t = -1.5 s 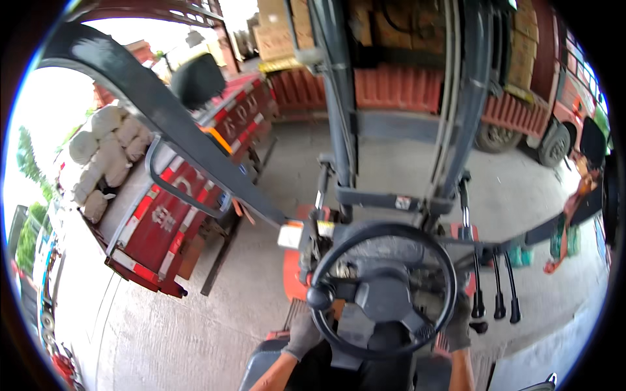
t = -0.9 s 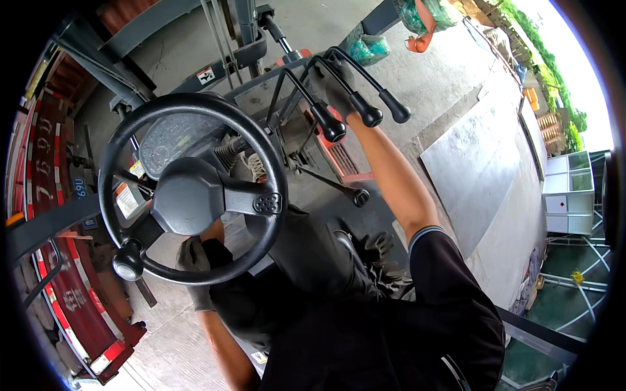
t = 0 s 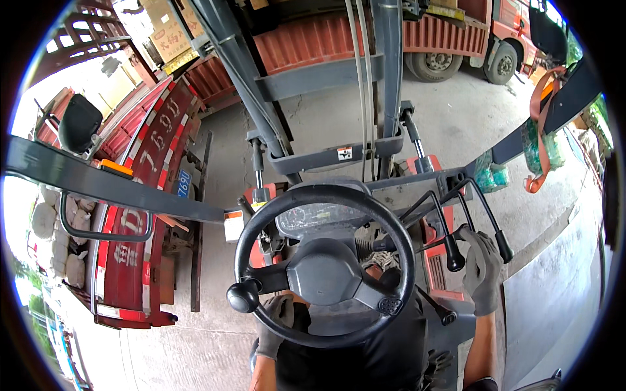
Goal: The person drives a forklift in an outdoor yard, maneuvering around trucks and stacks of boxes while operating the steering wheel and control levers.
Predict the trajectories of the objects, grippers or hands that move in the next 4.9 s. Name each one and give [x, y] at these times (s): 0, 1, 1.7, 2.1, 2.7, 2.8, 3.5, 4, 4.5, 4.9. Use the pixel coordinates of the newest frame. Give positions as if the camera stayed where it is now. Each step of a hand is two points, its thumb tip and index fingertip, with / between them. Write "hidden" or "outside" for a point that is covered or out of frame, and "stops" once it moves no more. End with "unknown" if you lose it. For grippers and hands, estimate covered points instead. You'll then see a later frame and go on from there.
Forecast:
black control lever (first of three): [453, 254] [453, 254] [453, 254] [453, 254] [453, 254] [453, 254] [457, 241] [459, 232] [462, 252] [451, 233]
black control lever (second of three): [475, 246] [476, 266] [477, 265] [476, 257] [479, 238] [476, 237] [482, 240] [487, 242] stops
left hand: [289, 303]/[288, 299] [288, 308]/[283, 307] [290, 307]/[282, 313] [295, 298]/[294, 297] [300, 293]/[301, 288] [302, 290]/[304, 286] [308, 296]/[305, 280] [304, 299]/[299, 291] [241, 310]/[226, 281] [260, 270]/[253, 258]
right hand: [472, 251]/[467, 232] [471, 269]/[469, 253] [474, 269]/[471, 253] [475, 261]/[470, 246] [470, 222]/[465, 212] [467, 224]/[461, 212] [459, 212]/[452, 203] [447, 222]/[443, 215] [454, 241]/[452, 224] [429, 235]/[430, 220]

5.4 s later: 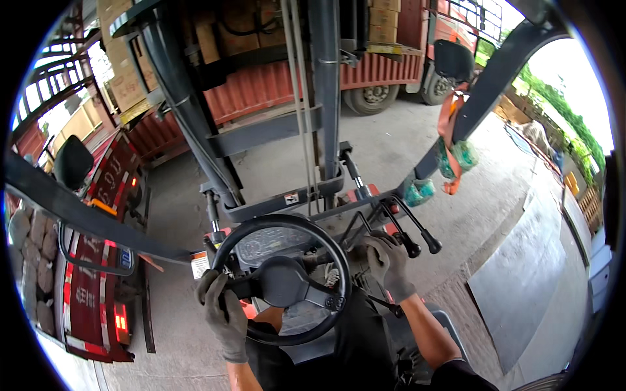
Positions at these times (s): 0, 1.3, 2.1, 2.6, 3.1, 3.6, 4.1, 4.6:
black steering wheel: [282, 281] [280, 282] [285, 281] [278, 282] [284, 274] [270, 277] [275, 280] [260, 282]
black control lever (first of three): [381, 252] [380, 240] [373, 240] [372, 242] [385, 243] [383, 237] [368, 214] [355, 215]
left hand: [223, 294]/[223, 277] [232, 269]/[218, 244] [361, 279]/[366, 252] [350, 311]/[359, 294] [270, 212]/[270, 196] [218, 238]/[219, 216] [246, 214]/[250, 195] [257, 206]/[268, 193]
right hand: [370, 247]/[365, 239] [371, 222]/[366, 216] [363, 227]/[360, 215] [359, 228]/[356, 221] [378, 222]/[374, 212] [375, 221]/[369, 212] [361, 197]/[355, 190] [345, 206]/[340, 197]

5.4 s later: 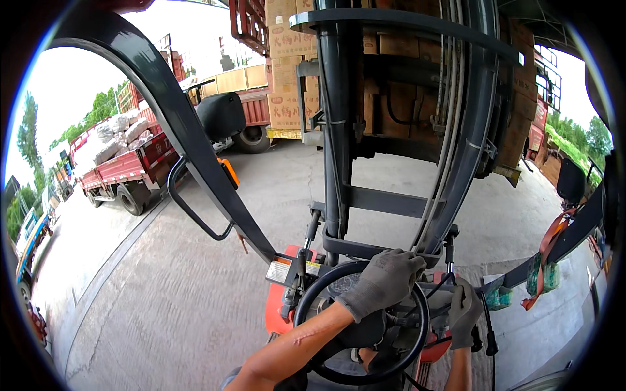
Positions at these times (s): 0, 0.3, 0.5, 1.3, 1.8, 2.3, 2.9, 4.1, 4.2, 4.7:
black control lever (first of three): [462, 298] [462, 300] [462, 297] [461, 297] [460, 298] [460, 297] [461, 298] [451, 345] stops
black control lever (second of three): [476, 339] [476, 339] [476, 339] [476, 339] [476, 339] [476, 339] [476, 339] [461, 354] stops
left hand: [409, 276]/[417, 265] [411, 276]/[420, 265] [413, 279]/[423, 267] [433, 299]/[440, 290] [435, 337]/[448, 325] [413, 375]/[429, 362] [381, 388]/[392, 380] [314, 327]/[330, 322] [313, 315]/[328, 311] [429, 296]/[439, 291]
right hand: [460, 289]/[460, 281] [460, 288]/[460, 281] [461, 288]/[461, 281] [459, 284]/[458, 278] [460, 283]/[458, 277] [458, 284]/[458, 278] [461, 285]/[460, 277] [456, 359]/[456, 349] stops

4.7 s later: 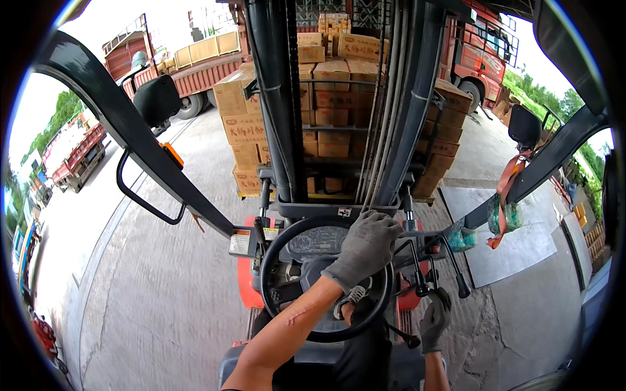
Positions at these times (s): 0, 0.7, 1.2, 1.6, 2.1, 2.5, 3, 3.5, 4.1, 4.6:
black steering wheel: [327, 280] [329, 285] [334, 287] [336, 287] [335, 285] [340, 284] [324, 307] [312, 311] [315, 314] [330, 315]
black control lever (first of three): [421, 284] [421, 284] [421, 284] [421, 284] [421, 284] [421, 284] [421, 284] [421, 284] [414, 301] [428, 303]
black control lever (second of three): [436, 297] [439, 277] [440, 276] [441, 276] [440, 274] [440, 272] [439, 291] stops
left hand: [389, 241]/[399, 235] [407, 269]/[415, 257] [408, 264]/[415, 254] [403, 252]/[410, 241] [397, 246]/[405, 231] [403, 250]/[406, 241] [393, 267]/[402, 255] [351, 256]/[363, 247] [355, 373]/[368, 365] [299, 325]/[307, 322]
right hand: [435, 304]/[431, 295] [442, 276]/[439, 268] [447, 276]/[442, 268] [449, 275]/[444, 267] [449, 275]/[444, 266] [445, 273]/[443, 267] [449, 292]/[446, 283] [449, 318]/[462, 302] [405, 303]/[403, 297] [428, 322]/[422, 315]

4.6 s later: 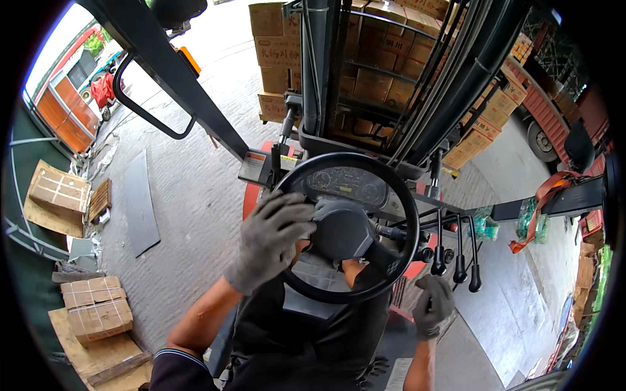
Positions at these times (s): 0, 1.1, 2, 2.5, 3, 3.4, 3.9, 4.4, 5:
black steering wheel: [343, 229] [337, 225] [344, 233] [356, 240] [356, 245] [382, 263] [399, 277] [388, 264] [403, 275]
black control lever (first of three): [438, 261] [442, 226] [420, 248] [451, 257] stops
black control lever (second of three): [448, 256] [448, 256] [448, 256] [448, 256] [462, 261] [473, 264] [469, 255] [465, 257] [464, 261]
left hand: [306, 232]/[317, 230] [382, 300]/[401, 296] [364, 299]/[378, 300] [435, 257]/[448, 249] [424, 289]/[436, 280] [379, 319]/[389, 315] [397, 229]/[409, 228] [440, 285]/[448, 282] [364, 266]/[377, 264]
right hand: [431, 283]/[428, 272] [444, 207]/[444, 201] [435, 244]/[436, 233] [515, 346]/[502, 346] [516, 357]/[518, 342] [468, 249]/[467, 242] [471, 251]/[471, 243] [464, 256]/[464, 246] [462, 264]/[462, 256]

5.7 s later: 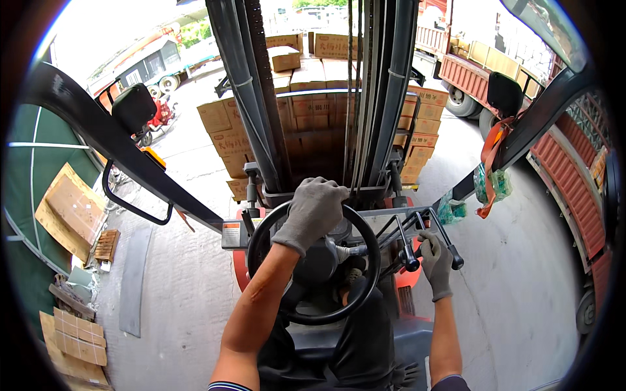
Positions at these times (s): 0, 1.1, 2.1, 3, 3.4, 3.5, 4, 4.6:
black steering wheel: [313, 261] [281, 238] [290, 243] [280, 237] [280, 239] [278, 239] [280, 238] [285, 244]
black control lever (first of three): [410, 257] [391, 244] [397, 251] [388, 250] [387, 248] [384, 247] [388, 246] [394, 249]
black control lever (second of three): [428, 248] [413, 247] stops
left hand: [336, 201]/[343, 195] [356, 226]/[359, 216] [367, 256]/[375, 246] [351, 266]/[362, 262] [355, 272]/[367, 265] [355, 276]/[367, 267] [351, 276]/[365, 266] [362, 276]/[367, 272]
right hand: [427, 240]/[423, 234] [378, 234]/[376, 226] [380, 237]/[378, 229] [371, 235]/[371, 231] [374, 232]/[373, 227] [373, 234]/[372, 228] [375, 230]/[373, 228] [380, 231]/[376, 230]

